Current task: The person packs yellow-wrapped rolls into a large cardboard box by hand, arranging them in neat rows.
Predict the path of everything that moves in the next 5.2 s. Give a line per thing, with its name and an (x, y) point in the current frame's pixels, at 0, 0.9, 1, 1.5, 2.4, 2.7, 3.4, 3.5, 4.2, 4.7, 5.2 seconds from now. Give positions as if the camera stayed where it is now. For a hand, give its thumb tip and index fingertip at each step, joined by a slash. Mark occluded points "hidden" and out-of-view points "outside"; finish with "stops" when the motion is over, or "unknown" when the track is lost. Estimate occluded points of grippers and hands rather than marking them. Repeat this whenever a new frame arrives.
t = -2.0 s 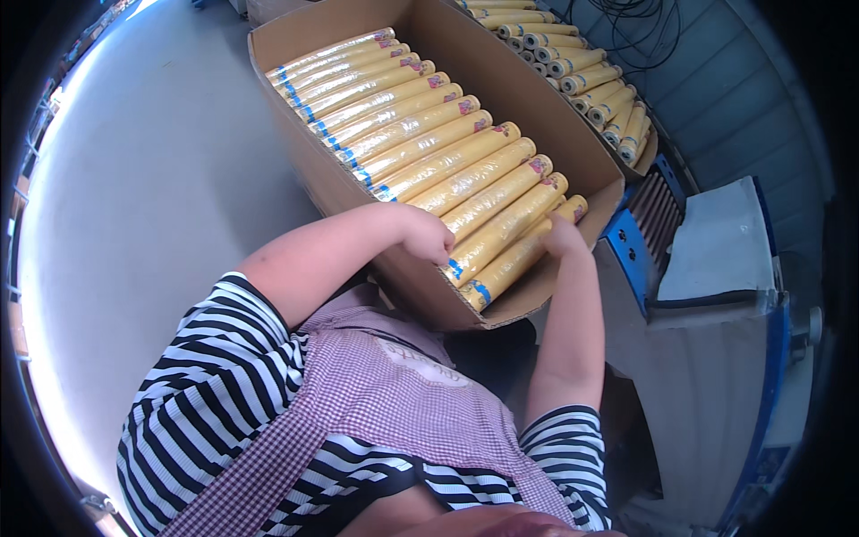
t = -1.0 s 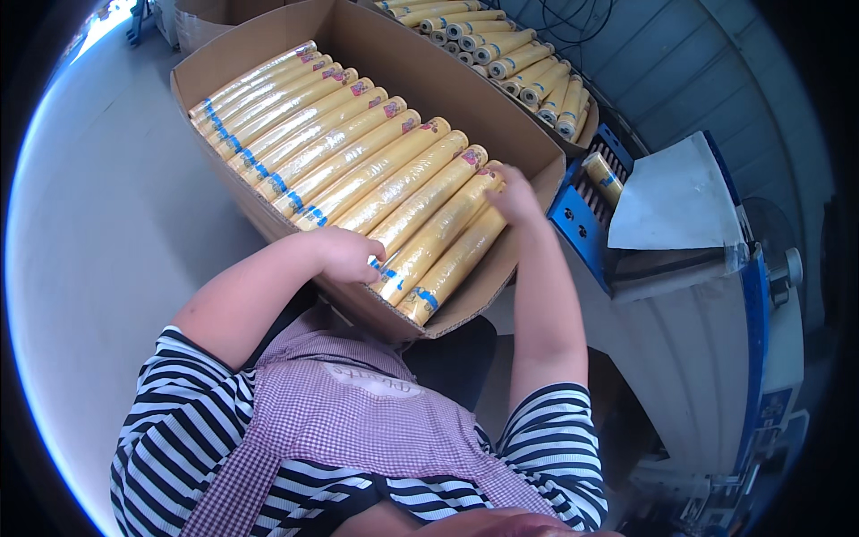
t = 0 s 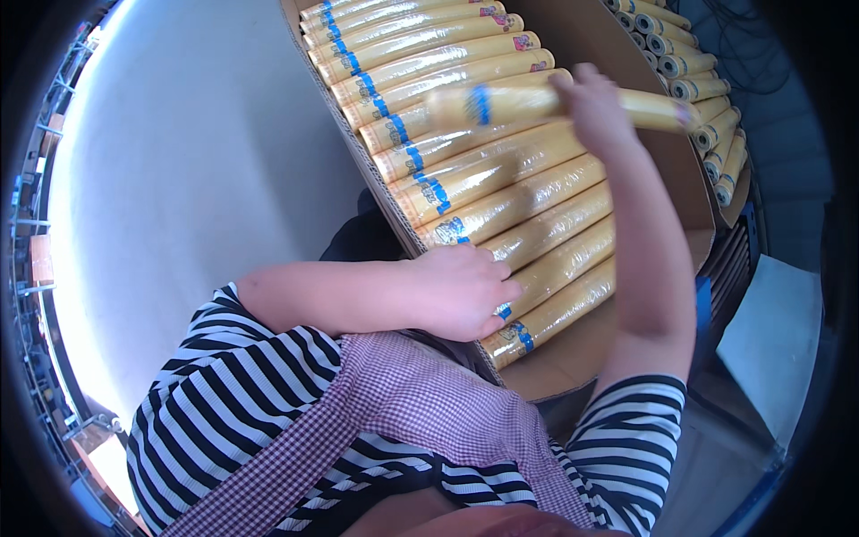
yellow wrapped roll: (564, 105) (502, 144) (528, 167) stops
yellow wrapped roll: hidden hidden hidden hidden hidden hidden (731, 299) (731, 299) (728, 260) (683, 186) (533, 93)
left hand: (491, 322)/(505, 291) (496, 318)/(506, 288) (495, 316)/(507, 284) (492, 312)/(502, 277) (487, 310)/(499, 272) (487, 310)/(500, 270) (488, 312)/(501, 270) (490, 313)/(504, 271) (491, 319)/(504, 277) (537, 144)/(542, 112) (400, 128)/(362, 79)
right hand: (586, 107)/(561, 83) (519, 153)/(508, 116) (562, 178)/(557, 143) (622, 241)/(629, 217) (618, 234)/(632, 206) (618, 236)/(627, 205) (602, 221)/(631, 184) (608, 223)/(635, 185) (728, 287)/(742, 272) (676, 202)/(683, 162) (527, 94)/(510, 65)

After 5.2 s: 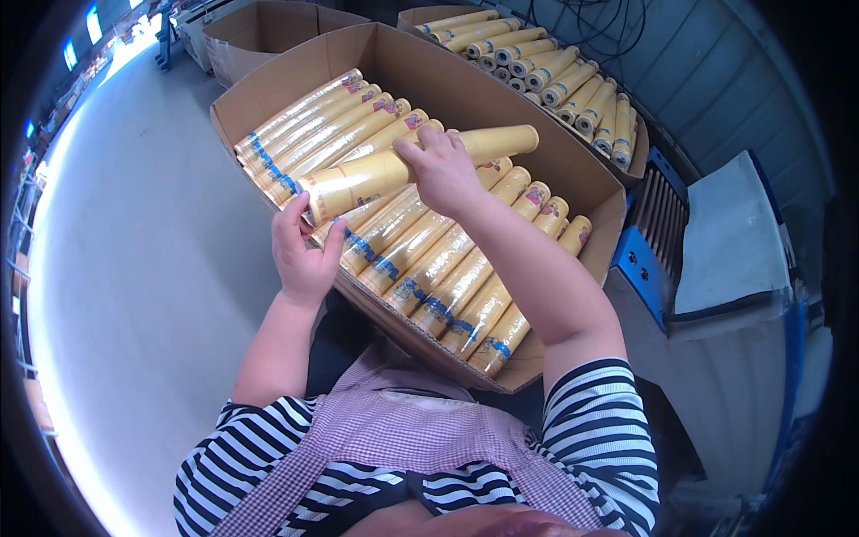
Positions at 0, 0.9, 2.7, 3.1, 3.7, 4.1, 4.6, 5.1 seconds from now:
yellow wrapped roll: (419, 164) (402, 181) stops
yellow wrapped roll: hidden hidden (671, 225) (651, 205) (614, 178) (477, 169) (392, 173) (394, 148)
left hand: (341, 222)/(306, 194) (368, 229)/(368, 221) (362, 203)/(358, 201) (368, 207)/(362, 204) (373, 220)/(369, 209) (388, 201)/(370, 176) (305, 221)/(268, 209) (330, 216)/(331, 215)
right hand: (421, 165)/(402, 149) (363, 221)/(354, 196) (550, 294)/(557, 263) (669, 222)/(678, 202) (627, 201)/(628, 174) (497, 177)/(485, 143) (397, 171)/(386, 155) (378, 158)/(370, 151)

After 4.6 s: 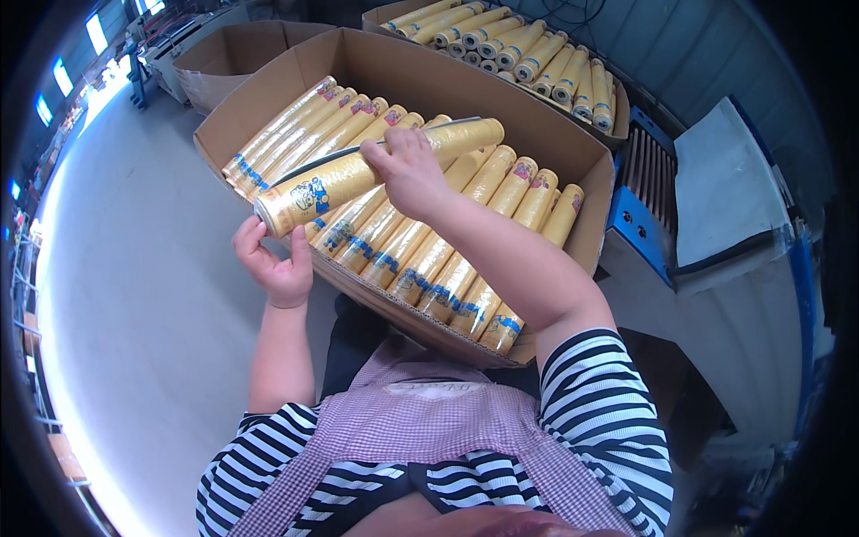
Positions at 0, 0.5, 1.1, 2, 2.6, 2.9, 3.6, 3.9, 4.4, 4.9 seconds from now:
yellow wrapped roll: (376, 168) (377, 146) (367, 172) (374, 161) stops
yellow wrapped roll: hidden hidden hidden hidden (649, 174) (649, 174) (576, 154) (444, 162) (344, 144) (336, 169)
left hand: (300, 227)/(262, 221) (323, 220)/(325, 218) (314, 233)/(299, 215) (314, 223)/(317, 211) (334, 214)/(329, 210) (342, 222)/(332, 217) (383, 183)/(366, 157) (303, 174)/(321, 149) (297, 219)/(266, 194) (307, 221)/(307, 211)
right hand: (381, 166)/(368, 153) (363, 158)/(354, 153) (347, 192)/(340, 184) (538, 243)/(535, 213) (548, 251)/(555, 227) (600, 184)/(604, 164) (592, 165)/(579, 138) (447, 160)/(421, 146) (343, 149)/(334, 144) (341, 167)/(322, 157)

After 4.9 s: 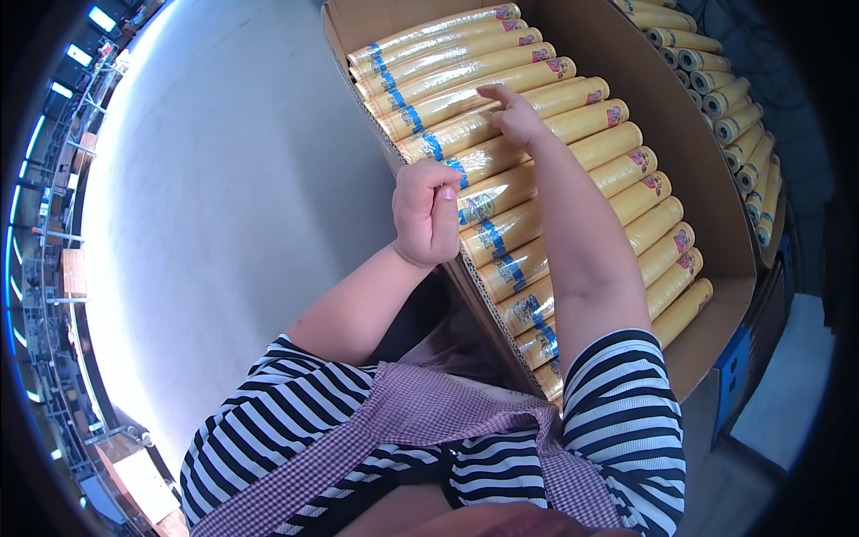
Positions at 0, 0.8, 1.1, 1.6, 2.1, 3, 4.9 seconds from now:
yellow wrapped roll: (497, 119) (514, 110) stops
left hand: (447, 188)/(455, 177) (454, 179)/(458, 173) (447, 181)/(446, 177) (455, 186)/(446, 180) (457, 186)/(447, 180) (452, 183)/(447, 179) (464, 189)/(458, 189)
right hand: (501, 117)/(481, 94) (625, 374)/(649, 344) (628, 375)/(649, 347) (636, 371)/(656, 346) (640, 373)/(659, 347) unknown

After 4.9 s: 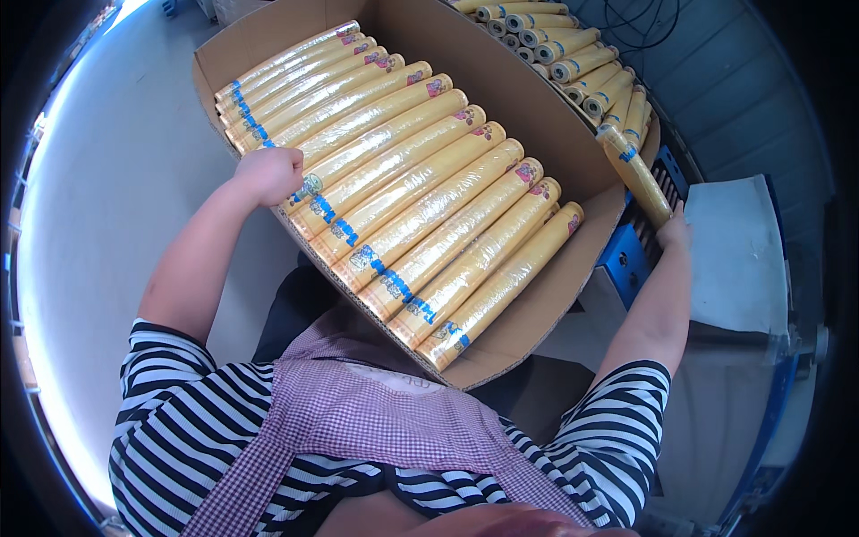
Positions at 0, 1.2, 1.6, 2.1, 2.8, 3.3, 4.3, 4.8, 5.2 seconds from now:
yellow wrapped roll: (639, 181) (336, 80) (332, 83) (319, 98) (315, 100) (298, 101) stops
yellow wrapped roll: hidden hidden (568, 160) (568, 160) (568, 160) (593, 170) (308, 43) (396, 130) (464, 24)
left hand: (291, 176)/(288, 178) (312, 172)/(314, 171) (310, 170)/(309, 170) (309, 170)/(306, 168) (304, 171)/(301, 168) (301, 170)/(299, 168) (161, 122)/(219, 78) (262, 125)/(324, 103) (305, 157)/(299, 135)
right hand: (665, 226)/(676, 199) (378, 65)/(366, 102) (359, 83)/(341, 65) (293, 111)/(308, 100) (259, 151)/(267, 122) (606, 173)/(629, 145) (419, 107)/(442, 64) (576, 117)/(538, 90) (514, 7)/(510, 4)

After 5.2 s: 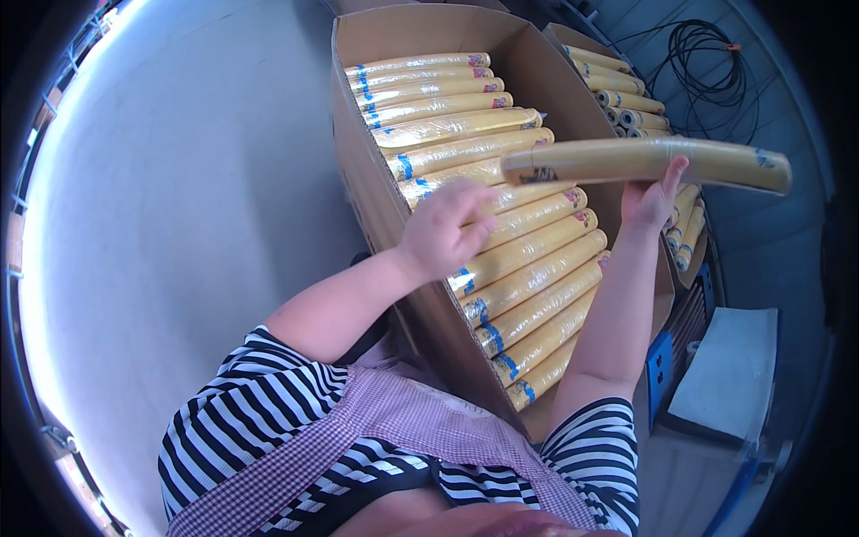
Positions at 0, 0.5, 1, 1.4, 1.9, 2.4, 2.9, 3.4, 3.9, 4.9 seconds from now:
yellow wrapped roll: (647, 161) (434, 109) stops
yellow wrapped roll: (693, 350) (693, 350) (693, 350) (693, 350) (684, 286) (636, 266) (498, 146) (429, 92) (424, 90) (418, 95)
left hand: (492, 217)/(491, 192) (503, 281)/(493, 263) (496, 287)/(486, 271) (484, 271)/(476, 244) (483, 265)/(472, 238) (517, 215)/(513, 185) (403, 165)/(430, 124) (350, 161)/(346, 144) (343, 148)/(351, 141) (347, 145)/(348, 132)
right hand: (676, 155)/(666, 140) (444, 111)/(437, 96) (408, 108)/(433, 88) (502, 156)/(517, 125) (679, 320)/(706, 310) (643, 291)/(657, 265) (536, 163)/(529, 130) (440, 90)/(422, 82) (416, 96)/(404, 86) (471, 140)/(464, 120)

